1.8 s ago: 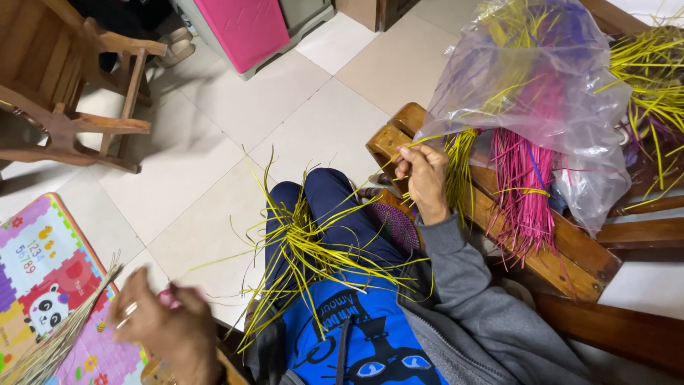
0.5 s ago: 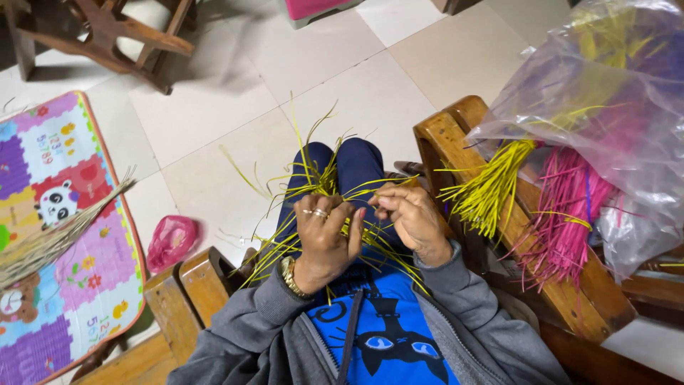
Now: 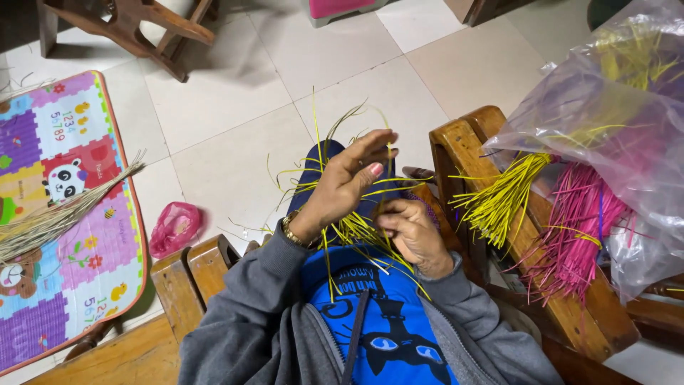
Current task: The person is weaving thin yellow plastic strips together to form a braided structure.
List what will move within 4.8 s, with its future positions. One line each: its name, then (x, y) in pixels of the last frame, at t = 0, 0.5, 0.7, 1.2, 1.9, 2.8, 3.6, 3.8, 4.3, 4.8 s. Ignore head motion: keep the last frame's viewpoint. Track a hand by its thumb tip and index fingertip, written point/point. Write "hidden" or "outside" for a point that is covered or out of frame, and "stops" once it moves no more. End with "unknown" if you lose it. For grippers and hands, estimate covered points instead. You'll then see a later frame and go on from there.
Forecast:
single yellow strip: (389, 171) (429, 174) (443, 171) (505, 167) (428, 194) (391, 155) (372, 150) (372, 144) (370, 137) (370, 138)
left hand: (382, 165)/(385, 131) (412, 198)/(414, 197) (410, 196)/(416, 202) (411, 200)/(417, 205) (406, 190)/(409, 196) (419, 191)/(418, 190) (412, 191)/(414, 191) (405, 189)/(409, 191) (395, 185)/(398, 186) (380, 165)/(384, 163)
right hand: (381, 216)/(378, 211) (411, 186)/(408, 188) (416, 184)/(412, 187) (428, 177)/(425, 179) (443, 194)/(439, 191) (423, 195)/(419, 200) (415, 192)/(409, 203) (411, 192)/(407, 203) (400, 197)/(396, 204) (398, 202)/(394, 210)

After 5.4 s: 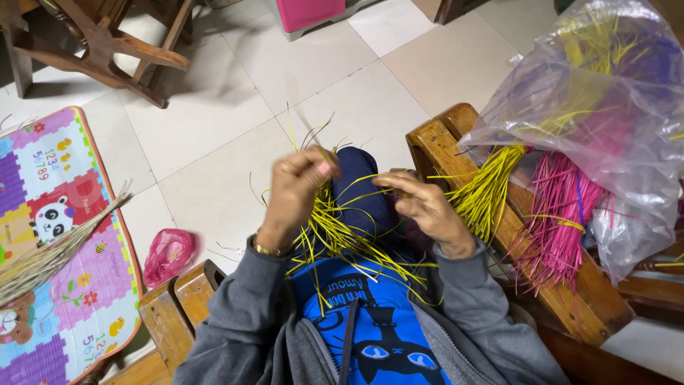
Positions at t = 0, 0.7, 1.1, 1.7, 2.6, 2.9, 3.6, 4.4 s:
single yellow strip: (358, 180) (401, 221) (360, 229) (264, 219) (389, 214) (398, 214) (357, 214) (356, 180)
left hand: (331, 162)/(333, 165) (382, 220)/(383, 230) (333, 227)/(337, 236) (142, 249)/(146, 261) (374, 221)/(373, 225) (378, 219)/(376, 225) (301, 253)/(307, 268) (380, 210)/(376, 210)
right hand: (390, 205)/(375, 188) (372, 228)/(378, 238) (379, 202)/(372, 209) (414, 177)/(411, 180) (379, 216)/(378, 203) (385, 218)/(383, 212) (436, 168)/(432, 172) (386, 213)/(384, 202)

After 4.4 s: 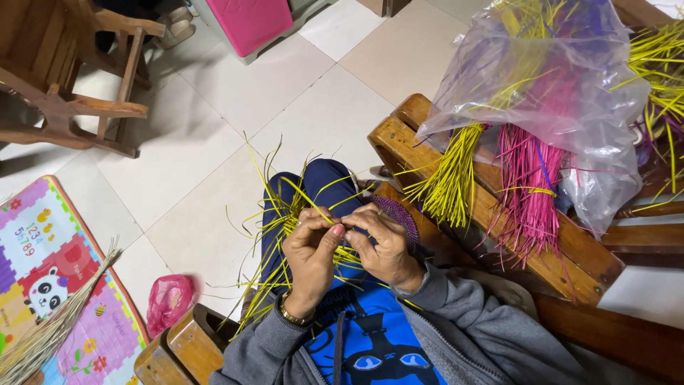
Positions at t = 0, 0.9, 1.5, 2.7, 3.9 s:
single yellow strip: (310, 201) (312, 202) (332, 224) (271, 219) hidden
left hand: (341, 225)/(338, 226) (321, 217)/(311, 226) (337, 235)/(338, 232) (250, 222)/(252, 227) (286, 225)/(291, 227)
right hand: (346, 228)/(341, 218) (354, 210)/(345, 210) (347, 225)/(336, 219) (409, 157)/(411, 152) (303, 232)/(294, 235)

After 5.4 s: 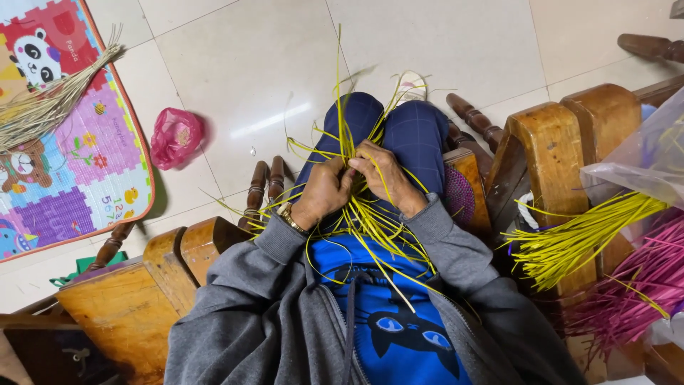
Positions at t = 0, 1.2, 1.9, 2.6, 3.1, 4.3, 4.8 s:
left hand: (351, 172)/(347, 175) (350, 167)/(348, 170) (343, 165)/(345, 169) (317, 145)/(329, 167) (338, 178)/(343, 171) (344, 175)/(345, 172) (347, 176)/(344, 178)
right hand: (351, 159)/(352, 161) (354, 160)/(348, 155) (356, 192)/(359, 202) (360, 197)/(344, 192) (346, 167)/(330, 161) (351, 168)/(342, 162) (355, 161)/(349, 165)

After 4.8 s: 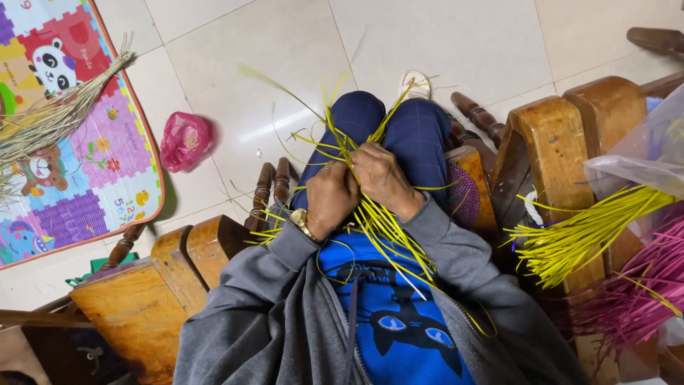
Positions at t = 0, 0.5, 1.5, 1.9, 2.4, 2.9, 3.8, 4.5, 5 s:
yellow woven piece with loose strands: (359, 187) (359, 173) (354, 176) (353, 185) (360, 182) stops
single yellow strip: hidden hidden hidden hidden hidden hidden (581, 256) (488, 304) (437, 377)
left hand: (349, 175)/(346, 177) (347, 164)/(347, 172) (239, 126)/(222, 117) (275, 163)/(246, 145) (463, 236)/(468, 236) (553, 265)/(548, 255) (555, 279)/(547, 265) (482, 285)/(480, 293) outside
right hand: (356, 160)/(350, 164) (349, 202)/(360, 203) (347, 211)/(363, 214) (366, 234)/(381, 217) outside outside outside (513, 324)/(512, 316) (498, 348)/(483, 331)

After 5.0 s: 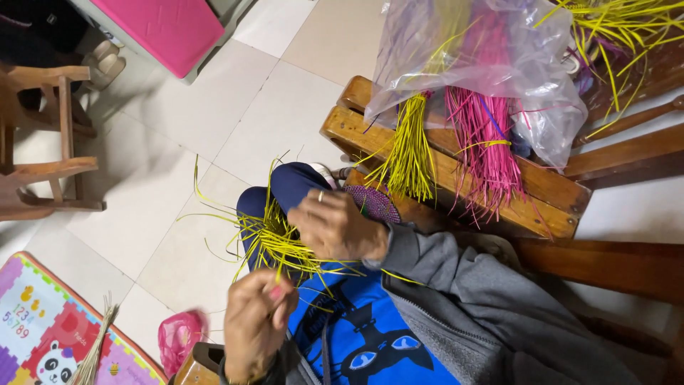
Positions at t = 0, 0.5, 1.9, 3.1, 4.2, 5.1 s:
single yellow strip: (282, 262) hidden (260, 203) (124, 275) (254, 222) (291, 190)
right hand: (299, 218)/(293, 219) (376, 126)/(375, 128) (354, 148)/(349, 148) (272, 153)/(267, 151) (249, 212)/(252, 209) (261, 230)/(248, 226)

